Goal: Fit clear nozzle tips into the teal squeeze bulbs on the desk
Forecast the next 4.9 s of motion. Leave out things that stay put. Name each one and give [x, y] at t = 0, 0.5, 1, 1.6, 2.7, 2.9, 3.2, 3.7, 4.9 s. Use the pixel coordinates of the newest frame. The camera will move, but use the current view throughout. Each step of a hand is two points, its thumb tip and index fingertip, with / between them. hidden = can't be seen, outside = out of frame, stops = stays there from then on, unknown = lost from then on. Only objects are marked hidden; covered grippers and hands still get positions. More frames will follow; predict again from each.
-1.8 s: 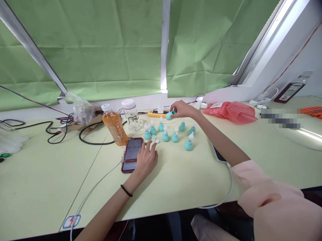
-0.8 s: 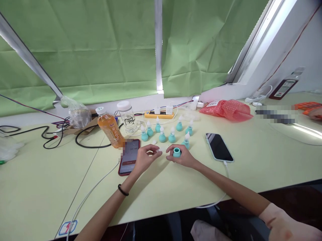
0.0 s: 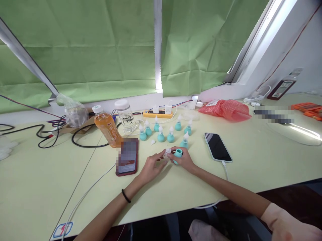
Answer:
teal squeeze bulb: [178, 155] [182, 150] [176, 155] [176, 156] [177, 156] [177, 155] [172, 158] [174, 159] [170, 158]
clear nozzle base: [168, 151] [171, 146] [168, 156] [167, 158] [167, 158] [167, 158] [162, 151] [165, 157] [162, 155]
left hand: [165, 159]/[167, 150] [165, 147]/[166, 149] [164, 154]/[166, 152] [162, 161]/[168, 155] [167, 159]/[170, 150] [166, 157]/[170, 154] [160, 151]/[160, 143] [163, 155]/[163, 155] [159, 148]/[162, 150]
right hand: [168, 155]/[169, 154] [172, 150]/[172, 149] [167, 159]/[167, 157] [166, 162]/[169, 163] [166, 164]/[169, 156] [168, 162]/[173, 153] [168, 163]/[170, 156] [171, 161]/[168, 157] [167, 165]/[167, 161]

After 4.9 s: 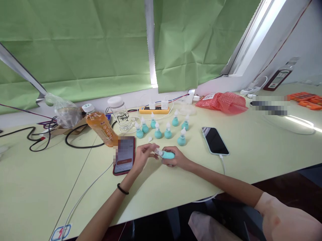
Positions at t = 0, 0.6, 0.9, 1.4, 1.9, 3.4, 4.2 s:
teal squeeze bulb: [168, 155] [174, 151] [172, 153] [173, 153] [174, 154] [168, 160] [159, 144]
clear nozzle base: [159, 153] [167, 148] [163, 152] [163, 152] [163, 154] [164, 157] [158, 139]
small whitish nozzle tip: [150, 139] [153, 146] [155, 150] [156, 152] [158, 153] [161, 155] [158, 137]
left hand: [156, 147]/[159, 148] [154, 147]/[156, 146] [157, 154]/[153, 148] [155, 152]/[157, 151] [156, 154]/[158, 153] [165, 160]/[166, 159] [159, 144]/[157, 136]
right hand: [164, 163]/[165, 159] [166, 155]/[169, 153] [165, 158]/[167, 153] [167, 158]/[169, 153] [168, 159]/[168, 155] [162, 162]/[162, 157] [162, 149]/[161, 143]

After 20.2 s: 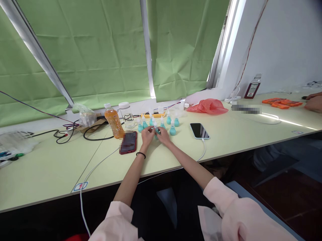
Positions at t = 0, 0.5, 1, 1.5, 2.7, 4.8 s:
left hand: [154, 128]/[155, 127] [155, 128]/[156, 128] [157, 129]/[157, 129] [155, 129]/[156, 130] [154, 129]/[155, 129] [152, 126]/[152, 133]

